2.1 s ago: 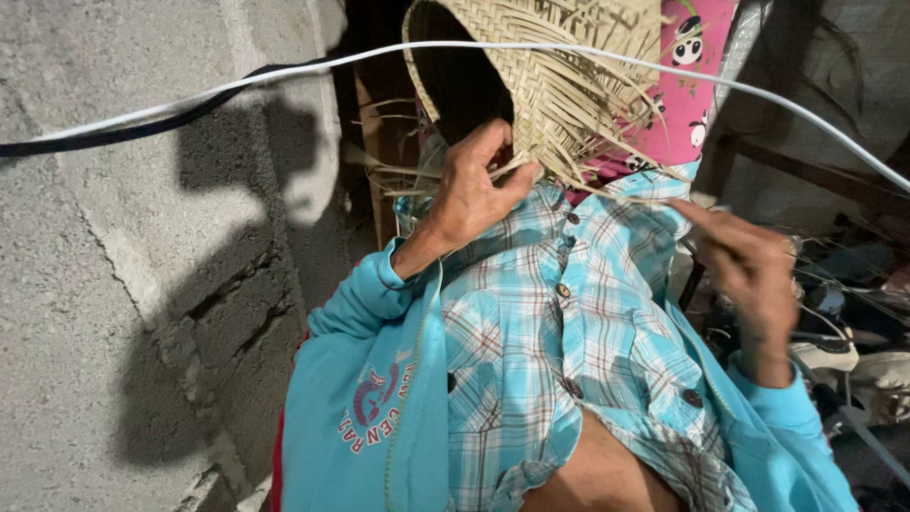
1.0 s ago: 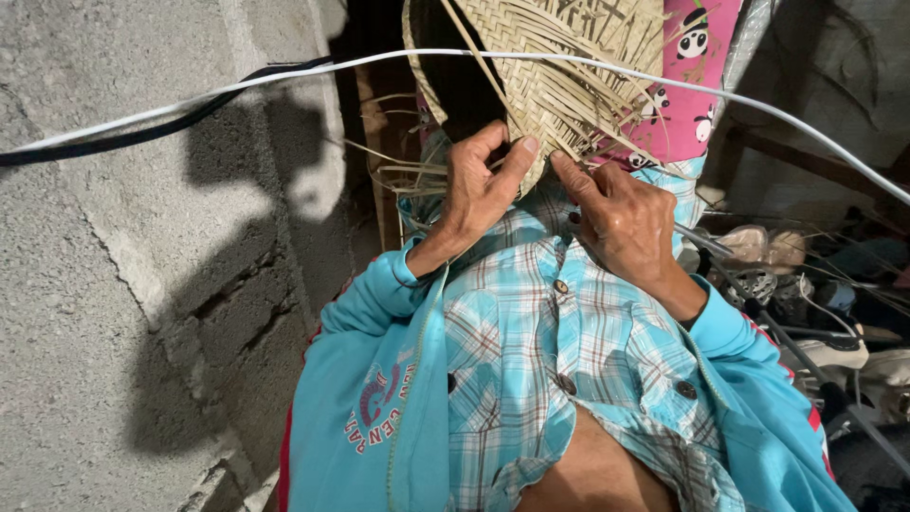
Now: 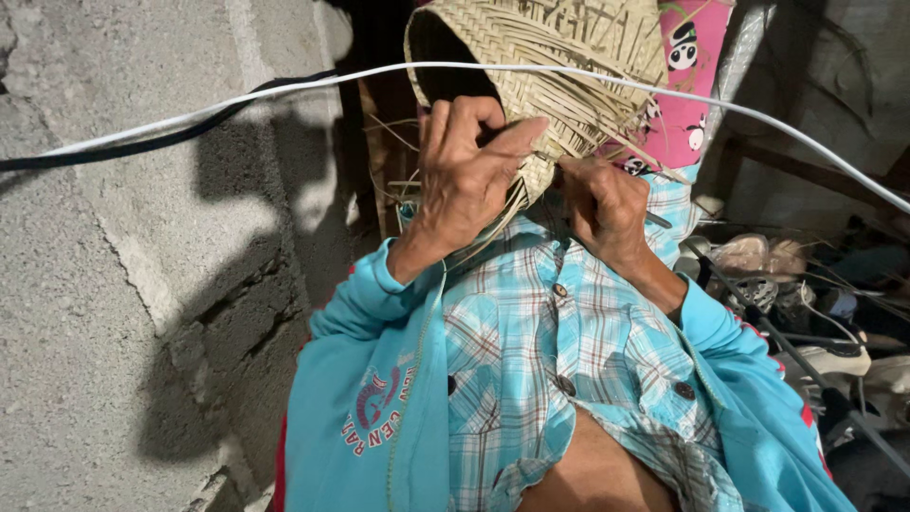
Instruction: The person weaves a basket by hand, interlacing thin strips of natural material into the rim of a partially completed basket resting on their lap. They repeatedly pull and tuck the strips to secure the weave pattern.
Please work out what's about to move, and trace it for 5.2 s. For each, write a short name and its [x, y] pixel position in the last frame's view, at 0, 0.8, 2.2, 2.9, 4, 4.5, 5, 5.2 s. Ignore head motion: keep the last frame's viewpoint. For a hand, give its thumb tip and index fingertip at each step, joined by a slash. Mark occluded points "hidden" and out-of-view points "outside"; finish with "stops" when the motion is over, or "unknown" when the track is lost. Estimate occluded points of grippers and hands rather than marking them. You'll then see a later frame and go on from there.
partly woven straw basket: [537, 82] [531, 73] [530, 79] [531, 82] [531, 90] [515, 93] [538, 86] [556, 92]
thin metal weaving tool: [655, 219] [653, 217] hidden hidden [677, 231] hidden hidden hidden
left hand: [528, 151]/[544, 121] [529, 165]/[553, 158] [530, 156]/[520, 151] [534, 163]/[523, 154] [505, 147]/[507, 154] [513, 137]/[525, 144] [560, 180]/[569, 174] [572, 170]/[579, 173]
right hand: [575, 177]/[569, 164] [562, 182]/[567, 172] [562, 172]/[563, 163] [564, 170]/[570, 170] [588, 204]/[557, 169] [650, 236]/[622, 189] [675, 186]/[667, 148] [671, 184]/[665, 138]

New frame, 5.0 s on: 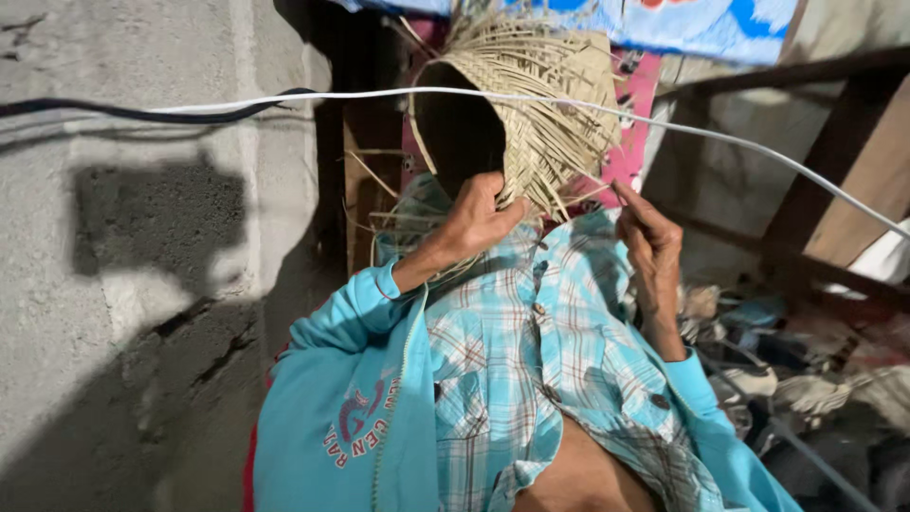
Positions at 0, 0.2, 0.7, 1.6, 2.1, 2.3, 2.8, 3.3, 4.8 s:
partly woven straw basket: [519, 117] [534, 124] [552, 102] [556, 97] [566, 96] stops
thin metal weaving tool: hidden hidden hidden [702, 250] [717, 249] [725, 250] [708, 236] [674, 217] hidden
left hand: [531, 201]/[539, 197] [542, 194]/[548, 197] [529, 140]/[527, 161] [534, 140]/[564, 148] [549, 150]/[552, 158] [555, 155]/[552, 159] [552, 149]/[552, 155] [546, 156]/[547, 166] [518, 185]/[531, 161]
right hand: [625, 219]/[620, 185] [624, 215]/[622, 175] [622, 180]/[602, 124] [601, 193]/[576, 163] [605, 191]/[580, 164] [606, 196]/[577, 165] [603, 194]/[575, 164] [591, 165]/[580, 164] [594, 158]/[597, 154]

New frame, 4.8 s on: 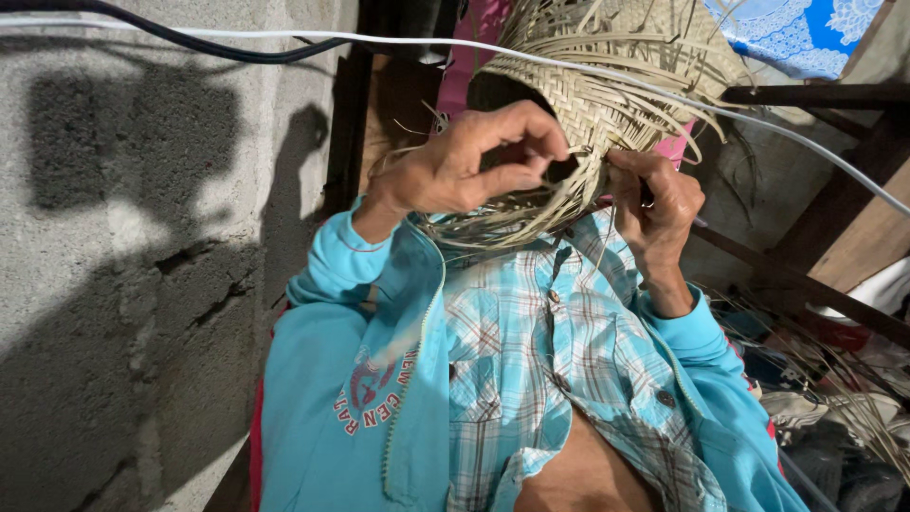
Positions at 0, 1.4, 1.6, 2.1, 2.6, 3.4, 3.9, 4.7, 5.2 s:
left hand: [537, 183]/[553, 158] [566, 153]/[557, 152] [570, 151]/[564, 148] [568, 154]/[562, 154] [576, 156]/[568, 149] [578, 158]/[573, 149] [579, 154]/[573, 148] [557, 167]/[538, 139] [555, 141]/[568, 156]
right hand: [614, 160]/[618, 155] [600, 168]/[608, 166] [601, 168]/[610, 167] [603, 171]/[609, 170] [602, 167]/[608, 167] [607, 167]/[610, 162] [606, 165]/[613, 162] [617, 205]/[609, 166] [641, 212]/[624, 186]

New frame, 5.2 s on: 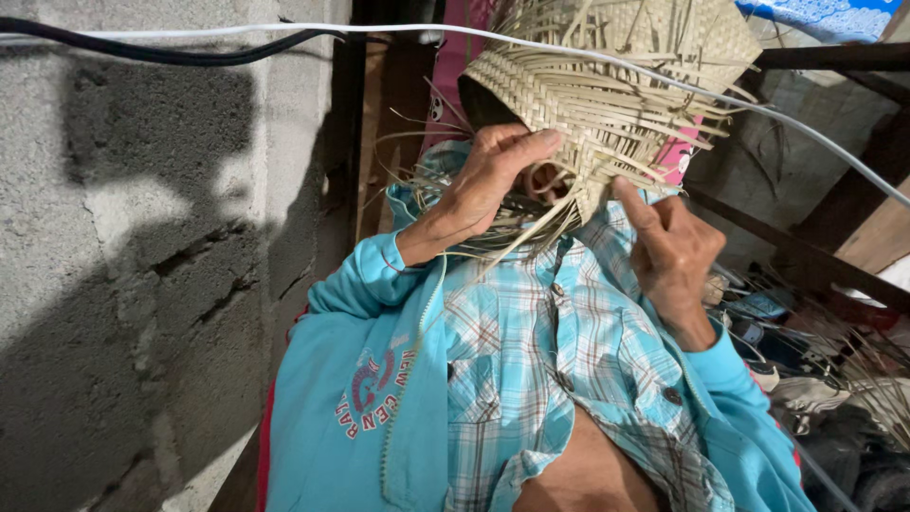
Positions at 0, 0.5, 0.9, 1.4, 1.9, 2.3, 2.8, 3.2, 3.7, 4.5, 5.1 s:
thin metal weaving tool: hidden hidden hidden [755, 251] [736, 226] [722, 207] hidden hidden hidden hidden hidden
left hand: [552, 137]/[567, 151] [592, 192]/[596, 139] [597, 158]/[580, 119] [579, 137]/[577, 163] [579, 140]/[580, 165] [560, 148]/[535, 127] [606, 220]/[612, 202] [578, 142]/[567, 137] [575, 148]/[566, 140] [568, 148]/[561, 145] [579, 152]/[568, 147]
right hand: [646, 206]/[627, 180] [709, 232]/[700, 194] [695, 295]/[682, 289] [642, 191]/[616, 151] [623, 188]/[611, 149] [625, 162]/[628, 158] [613, 167]/[617, 151] [610, 154]/[613, 144] [605, 163]/[607, 155] stops

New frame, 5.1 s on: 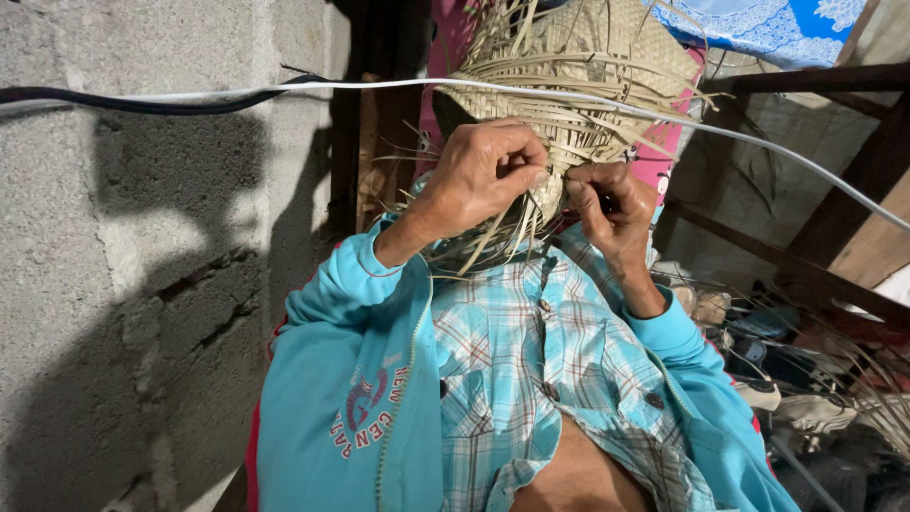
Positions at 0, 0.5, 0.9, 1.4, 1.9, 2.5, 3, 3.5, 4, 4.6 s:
thin metal weaving tool: hidden hidden hidden [669, 236] [689, 261] [709, 266] [727, 270] [728, 270] [674, 238] [678, 234]
left hand: [544, 172]/[534, 168] [549, 171]/[541, 164] [554, 172]/[547, 163] [564, 175]/[555, 163] [512, 155]/[497, 150] [523, 167]/[540, 172] [536, 177]/[546, 185] [543, 180]/[550, 189] [548, 179]/[556, 192] [514, 190]/[534, 191]
right hand: [575, 179]/[579, 178] [580, 179]/[585, 178] [581, 178]/[587, 178] [581, 183]/[577, 170] [603, 211]/[578, 182] [656, 231]/[635, 192] [623, 227]/[596, 204] [606, 223]/[566, 190] [583, 203]/[571, 192] [584, 194]/[579, 187]

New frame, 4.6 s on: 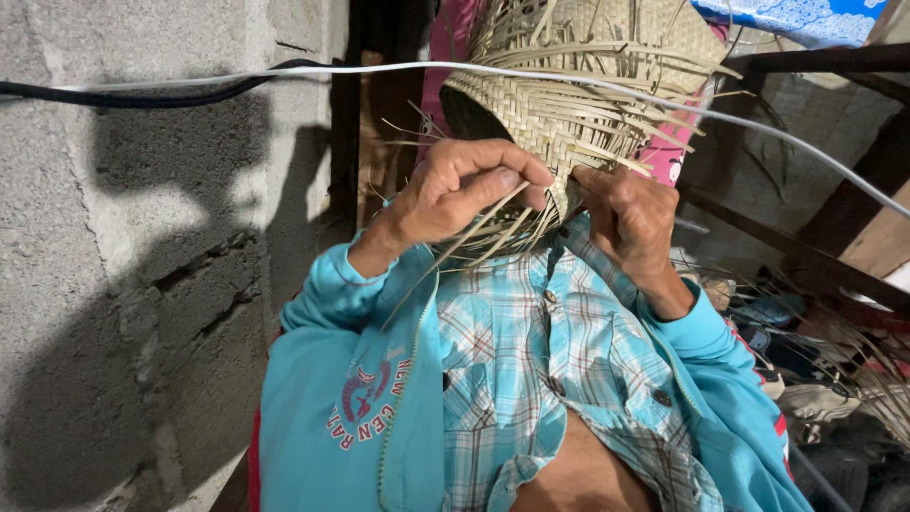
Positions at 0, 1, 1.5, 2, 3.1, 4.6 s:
thin metal weaving tool: [691, 225] [685, 222] [682, 225] hidden hidden [697, 251]
left hand: [520, 181]/[541, 182] [500, 187]/[518, 141] [459, 245]/[463, 236] [536, 174]/[535, 167] [536, 163]/[533, 156] [548, 159]/[544, 150]
right hand: [592, 183]/[588, 177] [583, 177]/[580, 167] [573, 179]/[581, 173] [569, 177]/[583, 175] [578, 173]/[584, 170] [602, 217]/[570, 183]

